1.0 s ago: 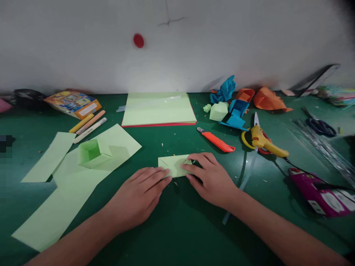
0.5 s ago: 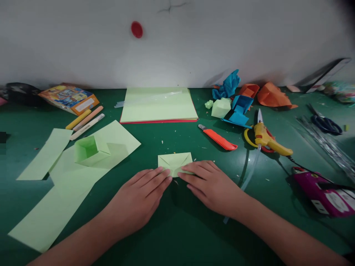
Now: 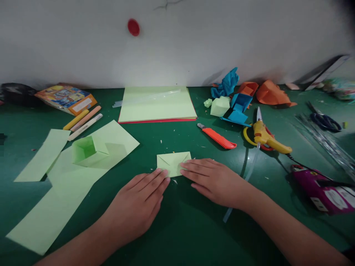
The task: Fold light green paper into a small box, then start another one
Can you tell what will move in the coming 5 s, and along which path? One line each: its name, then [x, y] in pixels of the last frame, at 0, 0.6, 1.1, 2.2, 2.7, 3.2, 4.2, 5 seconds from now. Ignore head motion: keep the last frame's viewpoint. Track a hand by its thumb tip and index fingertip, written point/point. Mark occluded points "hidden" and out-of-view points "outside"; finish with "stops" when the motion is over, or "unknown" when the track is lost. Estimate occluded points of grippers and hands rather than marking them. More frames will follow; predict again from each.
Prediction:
small folded light green paper: [174, 163] [174, 163] [175, 164] [175, 163] [175, 163] [176, 163] [175, 164] [178, 173]
left hand: [161, 196]/[170, 181] [161, 193]/[172, 179] [162, 193]/[172, 180] [161, 193]/[170, 183] [163, 197]/[169, 183] [166, 206]/[172, 180] [156, 190]/[168, 179] [161, 185]/[166, 184]
right hand: [193, 183]/[181, 173] [197, 187]/[182, 175] [196, 200]/[183, 175] [168, 215]/[161, 180] [169, 217]/[163, 179] [170, 215]/[164, 178] [192, 183]/[184, 168] [195, 183]/[187, 180]

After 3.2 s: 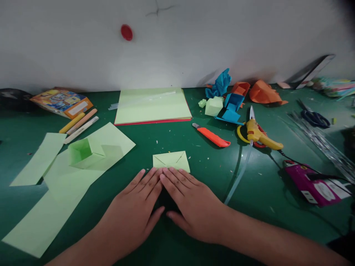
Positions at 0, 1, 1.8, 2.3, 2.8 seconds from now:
small folded light green paper: [171, 163] [170, 164] [174, 172] stops
left hand: [162, 205]/[168, 180] [152, 190]/[164, 179] [157, 184]/[161, 183] [163, 170]/[169, 159] [172, 168]/[175, 162]
right hand: [166, 213]/[160, 178] [187, 182]/[179, 167] [190, 182]/[182, 179] [186, 172]/[185, 174] [187, 178]/[182, 172]

